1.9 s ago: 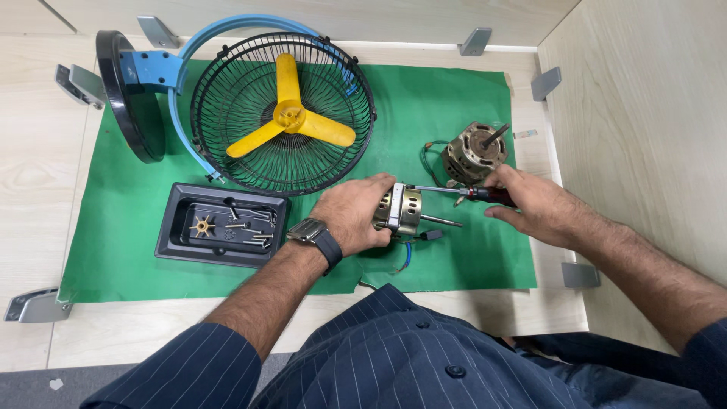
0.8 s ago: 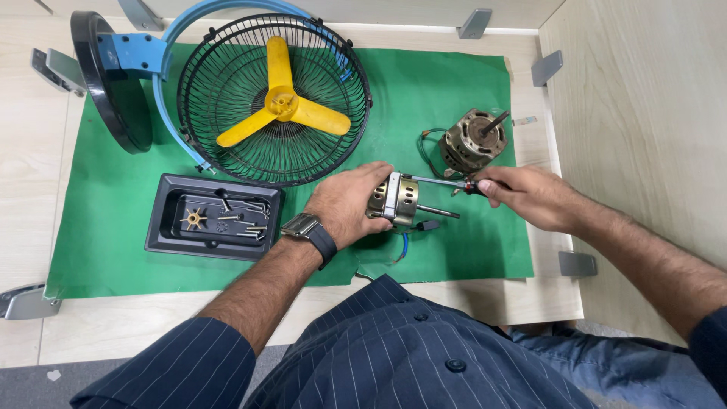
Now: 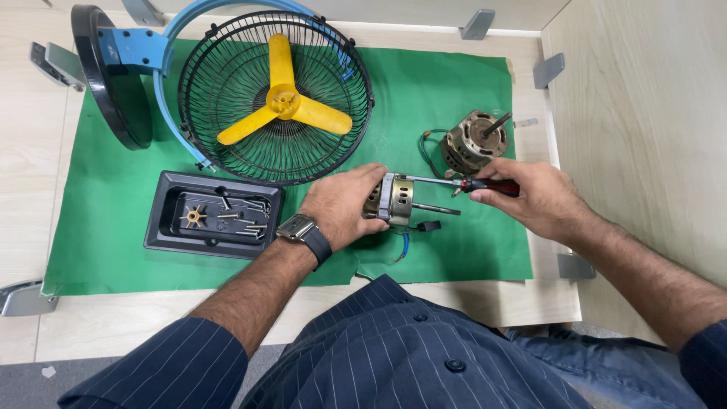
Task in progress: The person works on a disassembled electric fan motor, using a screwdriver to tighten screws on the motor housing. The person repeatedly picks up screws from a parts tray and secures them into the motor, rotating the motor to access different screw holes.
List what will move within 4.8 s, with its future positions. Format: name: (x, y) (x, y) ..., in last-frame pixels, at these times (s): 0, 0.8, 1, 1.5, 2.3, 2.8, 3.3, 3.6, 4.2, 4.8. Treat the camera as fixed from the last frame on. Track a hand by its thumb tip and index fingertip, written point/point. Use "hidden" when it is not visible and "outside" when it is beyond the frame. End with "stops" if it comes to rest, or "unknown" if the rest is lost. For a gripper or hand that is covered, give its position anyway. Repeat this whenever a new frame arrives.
red and black screwdriver: (465, 184) (469, 188) (471, 183) (463, 189) (462, 193) (469, 190) (470, 198) (469, 200) (465, 192) (461, 206)
right hand: (479, 199)/(487, 184) (478, 207)/(492, 189) (479, 199)/(486, 182) (476, 207)/(486, 181) (471, 200)/(480, 205) (478, 209)/(484, 184) (478, 217)/(483, 188) (477, 219)/(483, 195) (475, 208)/(478, 189) (455, 226)/(481, 229)

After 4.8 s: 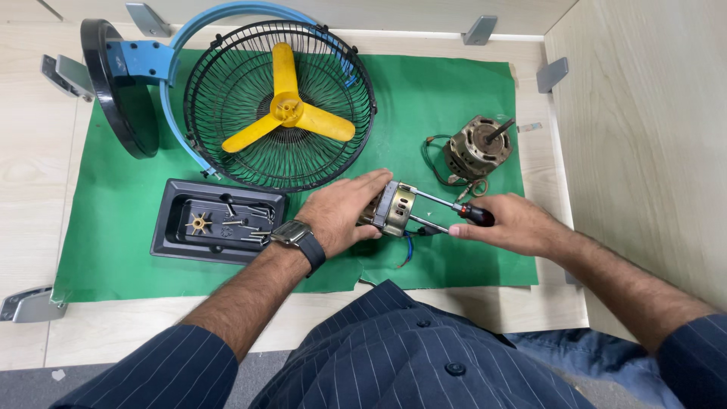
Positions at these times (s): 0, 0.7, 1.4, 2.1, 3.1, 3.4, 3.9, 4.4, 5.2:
red and black screwdriver: (461, 209) (429, 199) (418, 192) (418, 195) (416, 191) (418, 192) (419, 192) (419, 180) (435, 177)
long metal screw: (232, 223) (232, 223) (232, 223) (232, 223) (253, 226) (258, 227) (261, 202) (393, 187) (410, 187)
left hand: (377, 238)/(388, 174) (386, 212)/(383, 180) (379, 244)/(382, 182) (384, 245)/(384, 181) (245, 240)/(245, 221) (246, 235)/(244, 222) (258, 209)/(253, 207) (385, 190)/(381, 183) (399, 209)/(381, 183)
right hand: (455, 229)/(480, 232) (404, 221)/(423, 221) (398, 237)/(412, 181) (398, 221)/(406, 186) (398, 220)/(407, 186) (398, 219)/(410, 187) (396, 221)/(415, 187) (401, 196)/(402, 186) (421, 191)/(424, 187)

